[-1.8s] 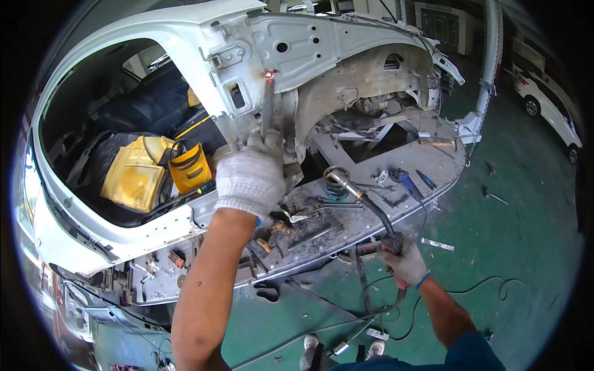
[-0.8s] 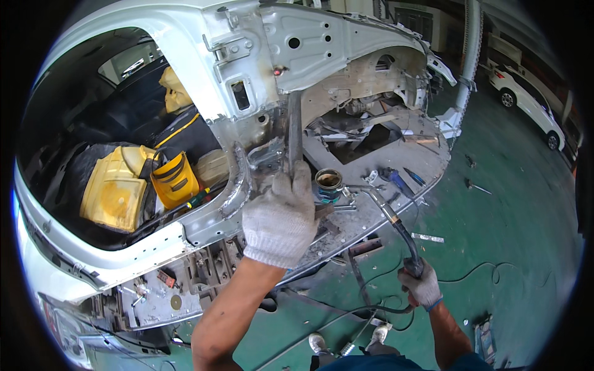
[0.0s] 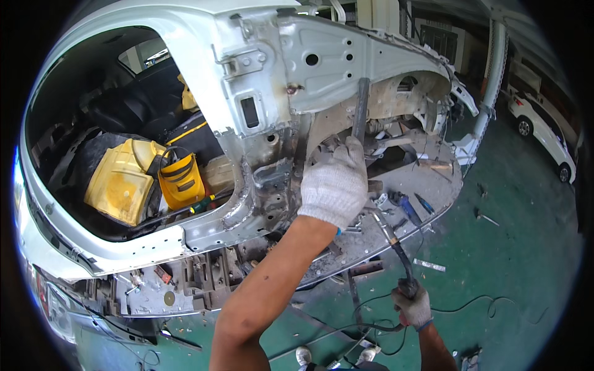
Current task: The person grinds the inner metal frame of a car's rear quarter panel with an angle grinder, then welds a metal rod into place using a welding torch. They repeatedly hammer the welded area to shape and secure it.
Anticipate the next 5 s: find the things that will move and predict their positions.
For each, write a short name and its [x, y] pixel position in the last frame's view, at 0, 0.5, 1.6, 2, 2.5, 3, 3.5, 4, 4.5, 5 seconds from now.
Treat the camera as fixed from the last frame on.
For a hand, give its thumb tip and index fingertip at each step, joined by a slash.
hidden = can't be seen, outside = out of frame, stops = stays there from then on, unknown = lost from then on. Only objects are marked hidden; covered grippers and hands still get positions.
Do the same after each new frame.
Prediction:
welding torch with red handle: [408, 274] [393, 293] [286, 308] [284, 299] [276, 284] [272, 279] [274, 282] [273, 284] [275, 288] [286, 292]
slim chisel-peen body hammer: [359, 125] [285, 272] [297, 324] [355, 212] [327, 152] [320, 141] [324, 141] [331, 152] [357, 134] [334, 141]
left hand: [344, 177]/[339, 145] [285, 307]/[280, 292] [268, 302]/[288, 310] [258, 291]/[281, 300] [249, 271]/[272, 284] [249, 263]/[279, 279] [252, 270]/[274, 279] [253, 275]/[278, 278] [258, 280]/[274, 287] [266, 288]/[283, 296]
right hand: [394, 296]/[400, 289] [383, 312]/[389, 304] [319, 345]/[324, 334] [342, 227]/[343, 221] [314, 159]/[322, 156] [306, 146]/[320, 144] [314, 148]/[324, 141] [318, 153]/[329, 142] [332, 138]/[335, 129] [339, 153]/[344, 144]

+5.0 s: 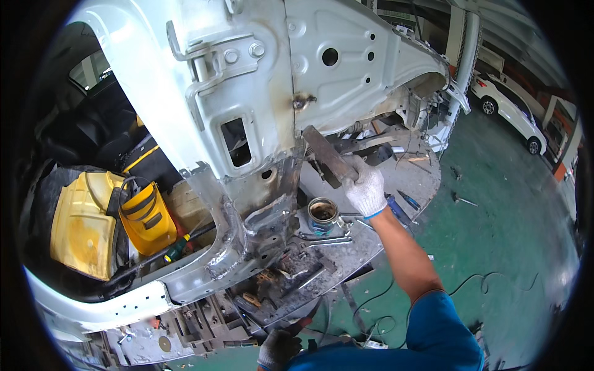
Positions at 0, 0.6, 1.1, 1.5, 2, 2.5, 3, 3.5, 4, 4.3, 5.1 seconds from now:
welding torch with red handle: [295, 328] [300, 326] [300, 326] [300, 327] [300, 329] [298, 328] [298, 328] [300, 326] [299, 323] [317, 323] [322, 331]
slim chisel-peen body hammer: [334, 160] [352, 168] [455, 267] [412, 184] [413, 219] [336, 172] [351, 188] [328, 183] [313, 295] [311, 337] [333, 350]
left hand: [273, 329]/[293, 332] [281, 329]/[295, 335] [280, 327]/[293, 333] [281, 331]/[297, 334] [279, 332]/[288, 339] [278, 330]/[296, 330] [278, 328]/[291, 336] [286, 329]/[294, 336] [295, 329]/[300, 326] [331, 336]/[328, 320] [327, 345]/[329, 333]
right hand: [342, 174]/[346, 161] [344, 174]/[346, 162] [366, 178]/[369, 161] [362, 172]/[364, 163] [353, 172]/[352, 163] [338, 168]/[339, 159] [329, 172]/[331, 163] [331, 173]/[333, 170] [323, 302]/[326, 295] [331, 335]/[329, 326] [332, 336]/[325, 325]

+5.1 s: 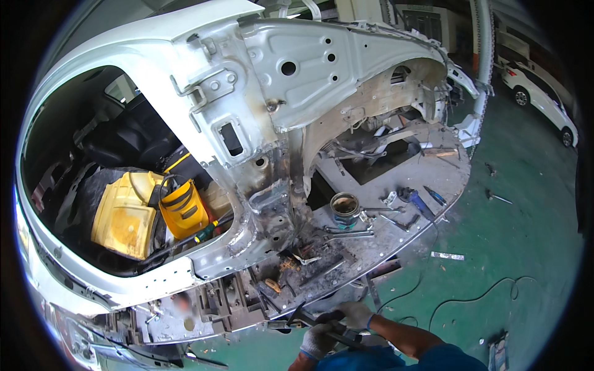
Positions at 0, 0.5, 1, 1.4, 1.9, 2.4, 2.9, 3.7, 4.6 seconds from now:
welding torch with red handle: [329, 317] [366, 311] [402, 337] [398, 340] [393, 336] [417, 322] [413, 312] [400, 314] [340, 225]
slim chisel-peen body hammer: [332, 335] [271, 342] [261, 331] [275, 324] [235, 292] [305, 200] [319, 188] [287, 351] [312, 317]
left hand: [327, 328]/[332, 317] [257, 329]/[259, 317] [259, 313]/[247, 293] [287, 342]/[286, 310] [240, 312]/[217, 273] [381, 251]/[372, 235] [401, 231]/[393, 216] [304, 358]/[300, 354] [318, 338]/[320, 333]
right hand: [338, 324]/[334, 313] [371, 318]/[378, 310] [399, 343]/[409, 340] [394, 343]/[404, 337] [391, 340]/[400, 334] [412, 333]/[419, 326] [409, 324]/[417, 318] [402, 323]/[407, 314] [353, 255]/[359, 247]

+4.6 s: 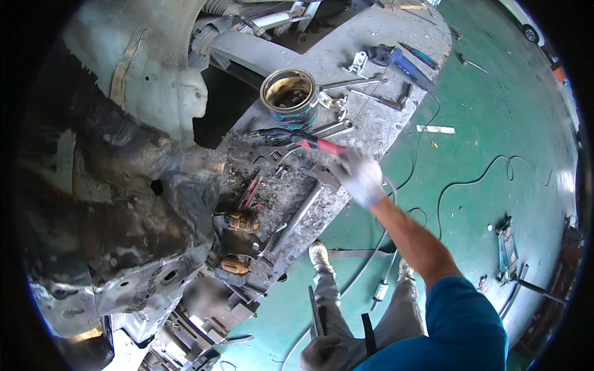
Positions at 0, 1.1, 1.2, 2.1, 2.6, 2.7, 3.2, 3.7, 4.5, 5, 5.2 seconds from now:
welding torch with red handle: [297, 138] [297, 151] stops
slim chisel-peen body hammer: [317, 320] [325, 328] [306, 328] hidden hidden hidden hidden hidden hidden hidden hidden
heavy square-headed sledge hammer: [303, 206] [347, 233] [371, 229] [551, 247] hidden hidden hidden hidden hidden hidden hidden
left hand: [342, 351]/[341, 344] [335, 336]/[330, 316] [333, 342]/[318, 321] unknown
right hand: [333, 175]/[338, 156] [331, 216]/[333, 223] [360, 234]/[363, 237] [527, 270]/[528, 243] unknown

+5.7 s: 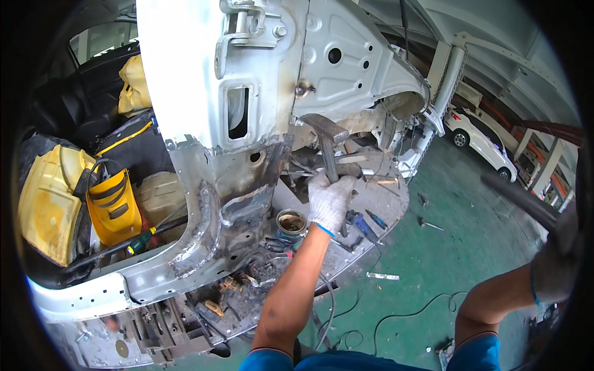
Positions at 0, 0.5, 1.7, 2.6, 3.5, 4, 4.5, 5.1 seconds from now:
welding torch with red handle: [283, 250] [283, 250] [283, 250] [283, 250] [283, 250] [283, 250] [294, 265] [396, 275]
slim chisel-peen body hammer: [329, 156] [330, 162] [295, 162] [287, 166] [289, 297] [251, 301] [242, 303] hidden
heavy square-headed sledge hammer: [543, 213] [445, 212] [429, 229] [410, 232] [320, 294] [283, 301] [271, 292] [271, 292]
left hand: [351, 177]/[352, 169] [337, 185]/[341, 180] [307, 191]/[312, 186] [299, 197]/[304, 191] [287, 315]/[280, 310] [248, 315]/[240, 310] [265, 329]/[260, 322] [423, 246]/[406, 248]
right hand: [555, 224]/[565, 196] [409, 210]/[417, 191] [384, 220]/[387, 205] [361, 229]/[364, 208] [311, 310]/[316, 303] [273, 293]/[276, 293] [295, 269]/[302, 272] [383, 294]/[383, 277]

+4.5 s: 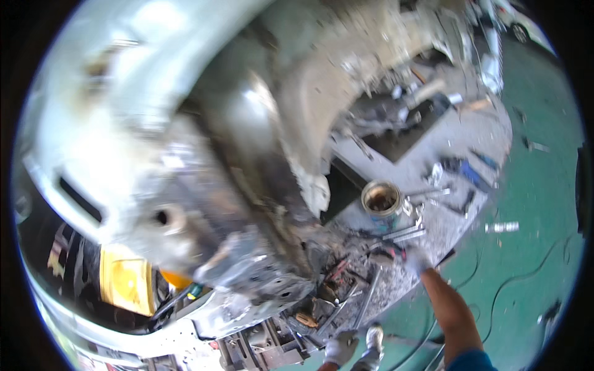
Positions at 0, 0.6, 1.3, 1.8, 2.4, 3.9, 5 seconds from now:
welding torch with red handle: [394, 252] outside [420, 318] [402, 359] outside outside outside
right hand: [397, 257]/[407, 256] [477, 364]/[489, 333] [403, 312]/[409, 280] [390, 333]/[395, 312] [369, 351]/[387, 331] [381, 365]/[405, 324] outside/[389, 335]

